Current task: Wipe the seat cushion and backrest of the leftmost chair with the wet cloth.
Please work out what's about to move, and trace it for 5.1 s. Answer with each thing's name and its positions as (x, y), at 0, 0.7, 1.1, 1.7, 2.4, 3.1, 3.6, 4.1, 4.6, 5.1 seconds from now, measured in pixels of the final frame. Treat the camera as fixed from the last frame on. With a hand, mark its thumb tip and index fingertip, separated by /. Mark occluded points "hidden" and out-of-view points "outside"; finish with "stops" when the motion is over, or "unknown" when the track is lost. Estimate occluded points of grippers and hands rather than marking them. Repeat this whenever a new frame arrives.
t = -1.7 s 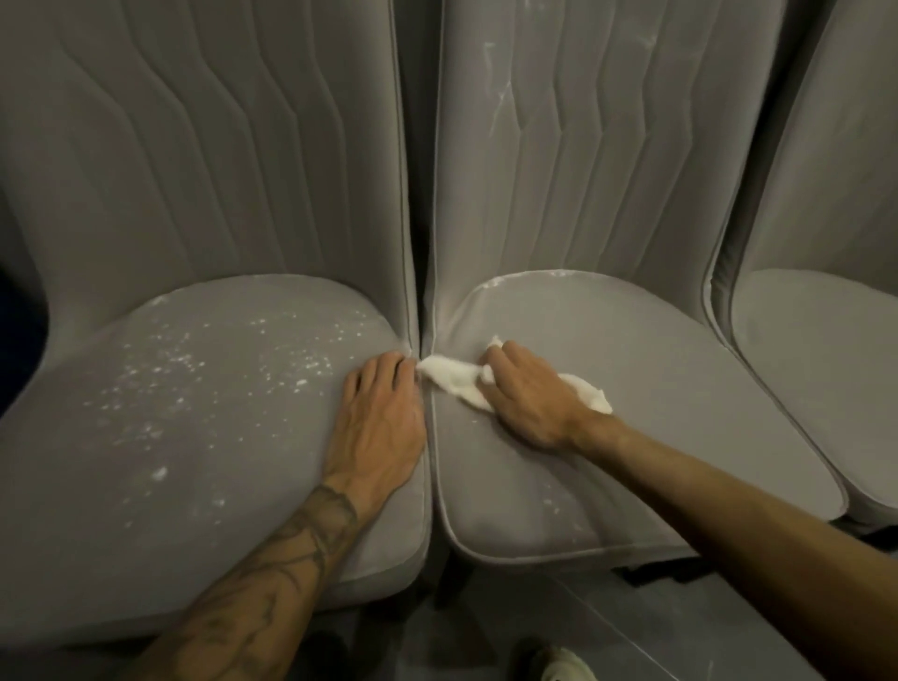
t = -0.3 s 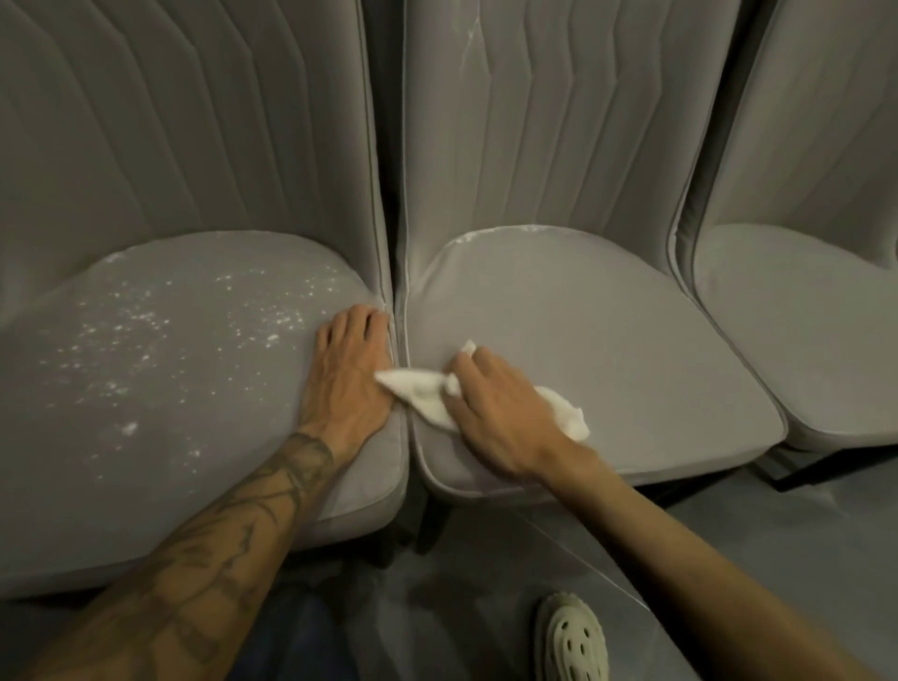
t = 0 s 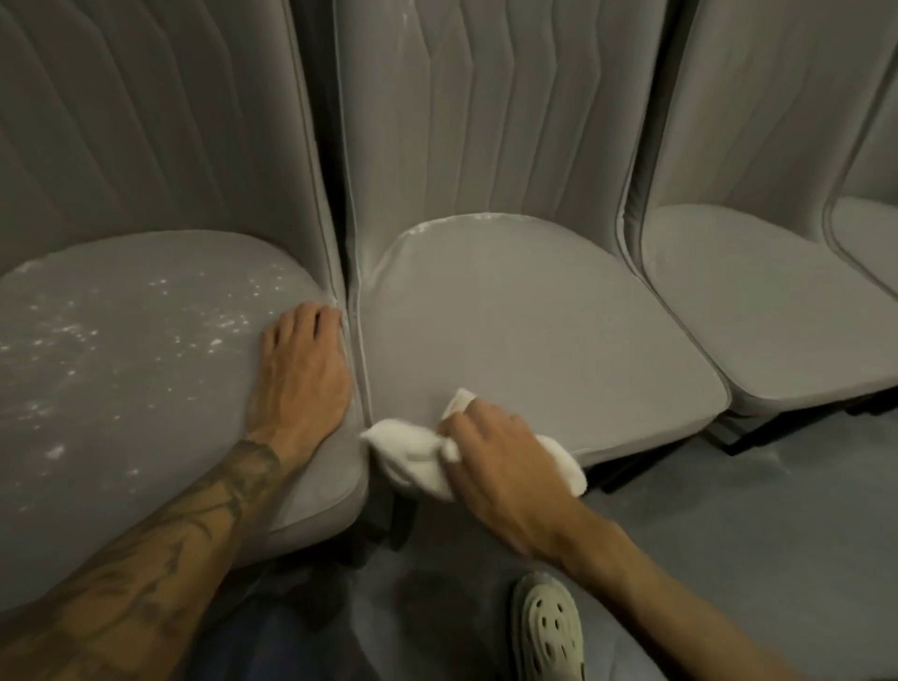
white cloth: (435, 456) (537, 408) (523, 415) (396, 452) (404, 423) (380, 456) (359, 405) (530, 427) (504, 365) (569, 282)
left hand: (327, 352)/(331, 326) (325, 348)/(329, 327) (327, 347)/(330, 324) (327, 347)/(329, 322) (328, 356)/(331, 329) (329, 353)/(330, 330) (330, 354)/(332, 333) (327, 347)/(329, 331) (329, 343)/(330, 329) (354, 334)/(336, 331)
right hand: (445, 447)/(449, 440) (553, 410)/(555, 415) (544, 407)/(544, 417) (400, 455)/(406, 450) (426, 426)/(420, 427) (402, 453)/(402, 463) (379, 413)/(383, 413) (547, 439)/(549, 456) (521, 370)/(528, 375) (588, 286)/(597, 293)

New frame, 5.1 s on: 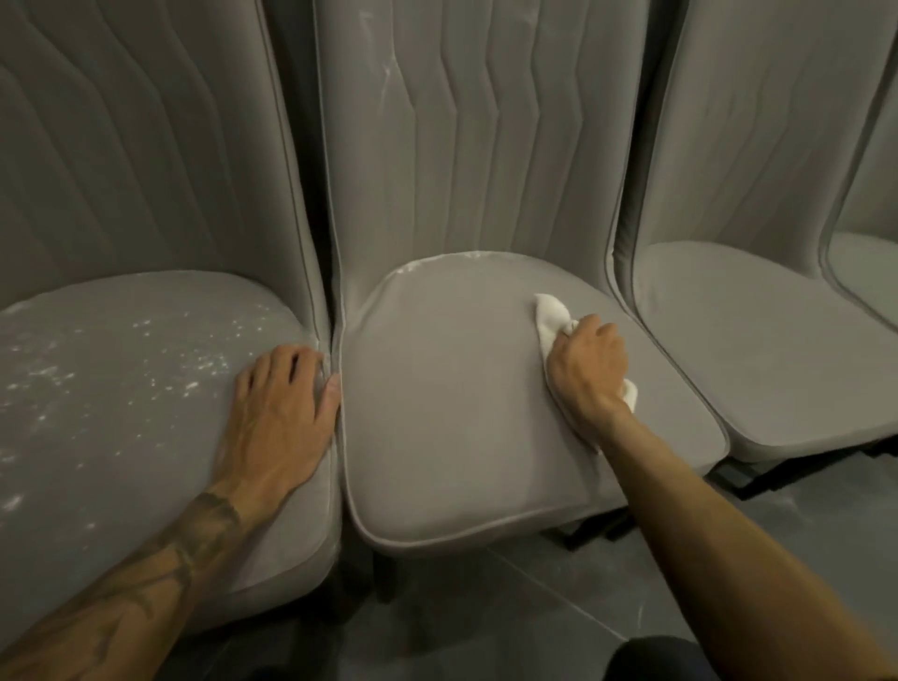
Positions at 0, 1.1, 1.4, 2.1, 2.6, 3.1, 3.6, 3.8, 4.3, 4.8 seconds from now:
white cloth: (557, 323) (499, 257) (502, 253) (510, 258) (477, 251) (430, 266) (423, 263) (430, 266) (456, 252) (420, 261)
left hand: (331, 378)/(316, 375) (363, 330)/(342, 317) (362, 333)/(344, 318) stops
right hand: (576, 328)/(586, 334) (515, 262)/(514, 259) (517, 253)/(517, 260) (526, 253)/(524, 261) (493, 247)/(494, 254) (444, 259)/(440, 261) (435, 260)/(435, 251) (446, 244)/(448, 233) (466, 252)/(466, 249) (432, 258)/(432, 257)

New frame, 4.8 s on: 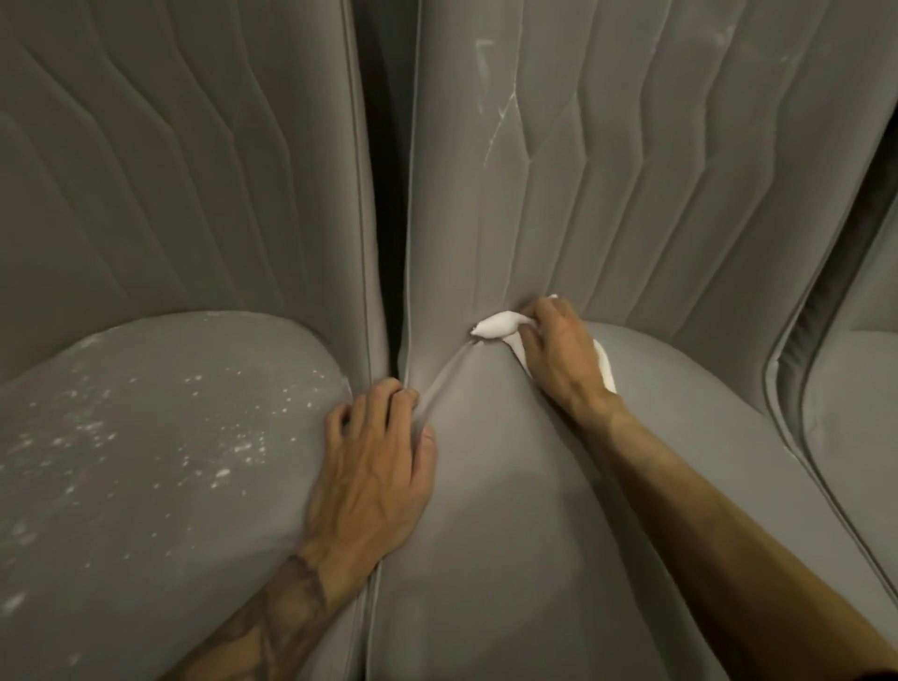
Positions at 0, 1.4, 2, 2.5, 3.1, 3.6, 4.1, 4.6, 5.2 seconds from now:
white cloth: (511, 327) (427, 422) (431, 391) (377, 458) (368, 488) (392, 415) (384, 545) (393, 527) (516, 347)
left hand: (421, 431)/(410, 406) (363, 433)/(367, 398) (352, 425)/(368, 394) (330, 447)/(337, 410) (297, 453)/(305, 430) (295, 448)/(305, 428) (299, 447)/(306, 430) (308, 448)/(307, 431) (313, 436)/(314, 427)
right hand: (527, 326)/(526, 324) (442, 419)/(441, 410) (450, 397)/(455, 388) (386, 470)/(387, 455) (385, 484)/(381, 475) (414, 420)/(413, 412) (407, 549)/(400, 536) (406, 555)/(412, 531) (526, 360)/(532, 358)

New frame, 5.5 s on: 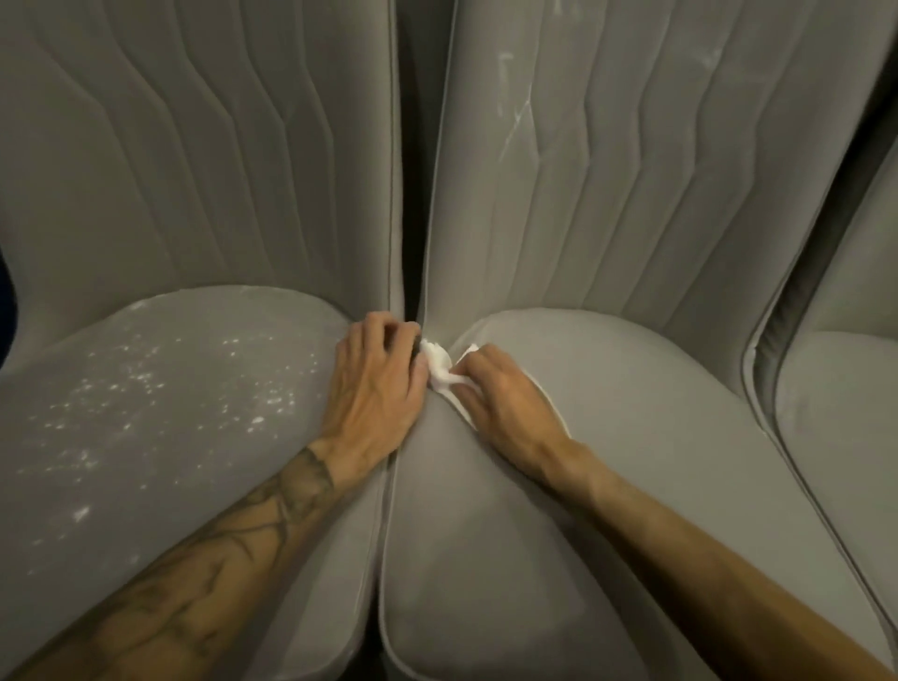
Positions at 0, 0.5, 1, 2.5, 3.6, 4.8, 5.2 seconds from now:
white cloth: (446, 375) (468, 336) (710, 163) outside outside outside (748, 42)
left hand: (417, 360)/(409, 343) (430, 350)/(419, 328) (486, 155)/(448, 112) (482, 147)/(450, 101) stops
right hand: (454, 384)/(460, 379) (471, 343)/(472, 335) (720, 180)/(732, 163) (814, 14)/outside outside outside (763, 37)/(784, 16)

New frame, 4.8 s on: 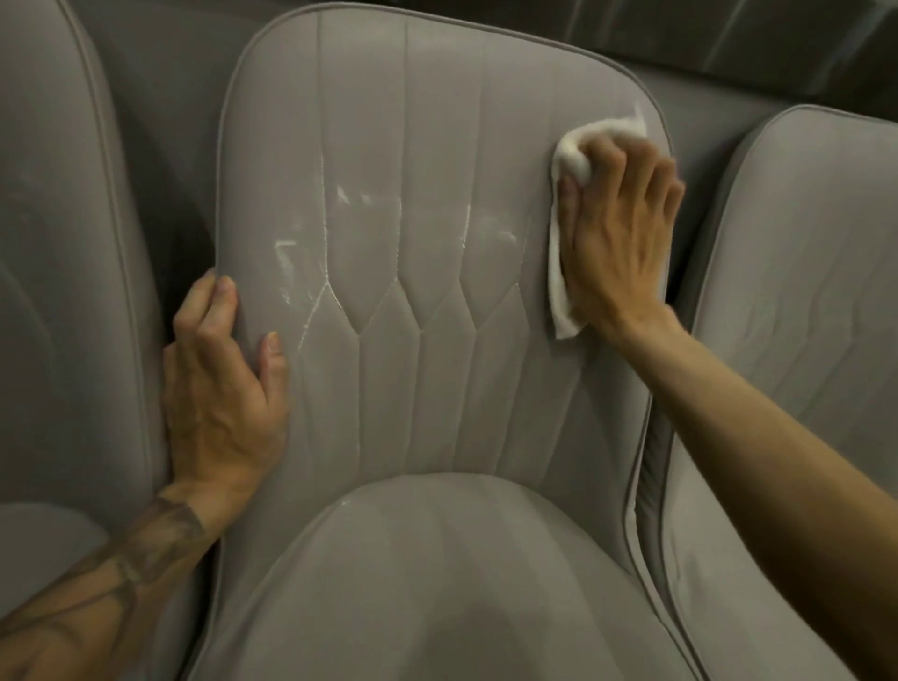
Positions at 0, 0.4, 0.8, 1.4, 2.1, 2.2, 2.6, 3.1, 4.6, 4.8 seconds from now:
white cloth: (564, 175) (547, 222) (523, 321) (540, 167) (533, 164) (531, 173) (525, 128) (500, 163) (487, 192) (476, 175)
right hand: (577, 172)/(598, 155) (558, 219)/(572, 201) (534, 330)/(537, 303) (558, 148)/(578, 137) (554, 154)/(559, 149) (544, 195)/(556, 160) (539, 114)/(551, 97) (512, 168)/(525, 180) (483, 207)/(498, 190) (474, 185)/(493, 164)

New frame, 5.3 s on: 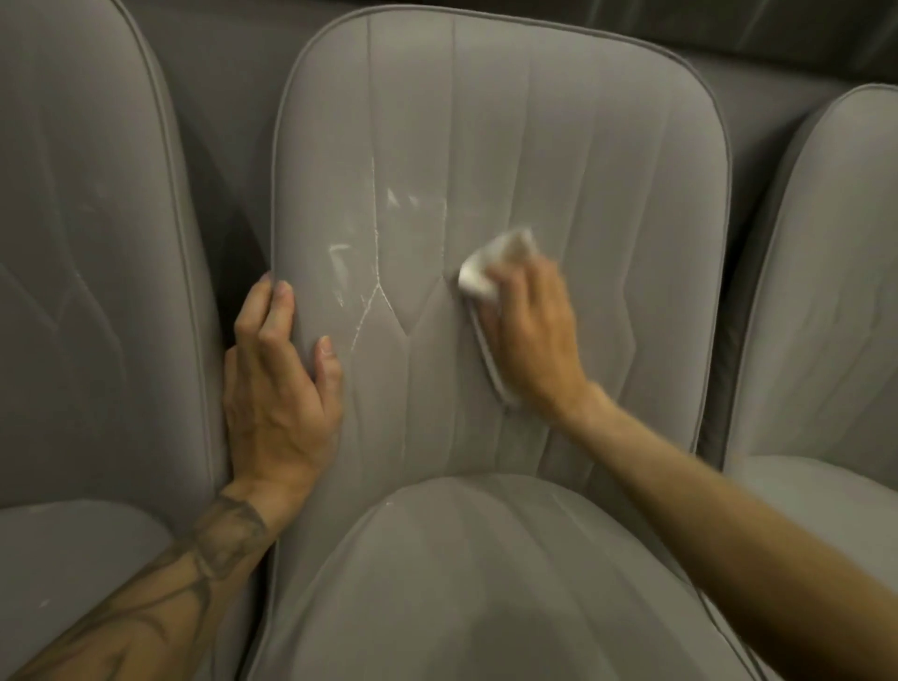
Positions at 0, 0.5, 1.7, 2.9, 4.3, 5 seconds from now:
white cloth: (480, 281) (484, 356) (514, 129) (429, 197) (421, 134) (325, 216)
right hand: (484, 288)/(496, 263) (491, 361)/(496, 340) (523, 128)/(537, 124) (426, 204)/(441, 184) (428, 136)/(444, 126) (315, 223)/(336, 208)

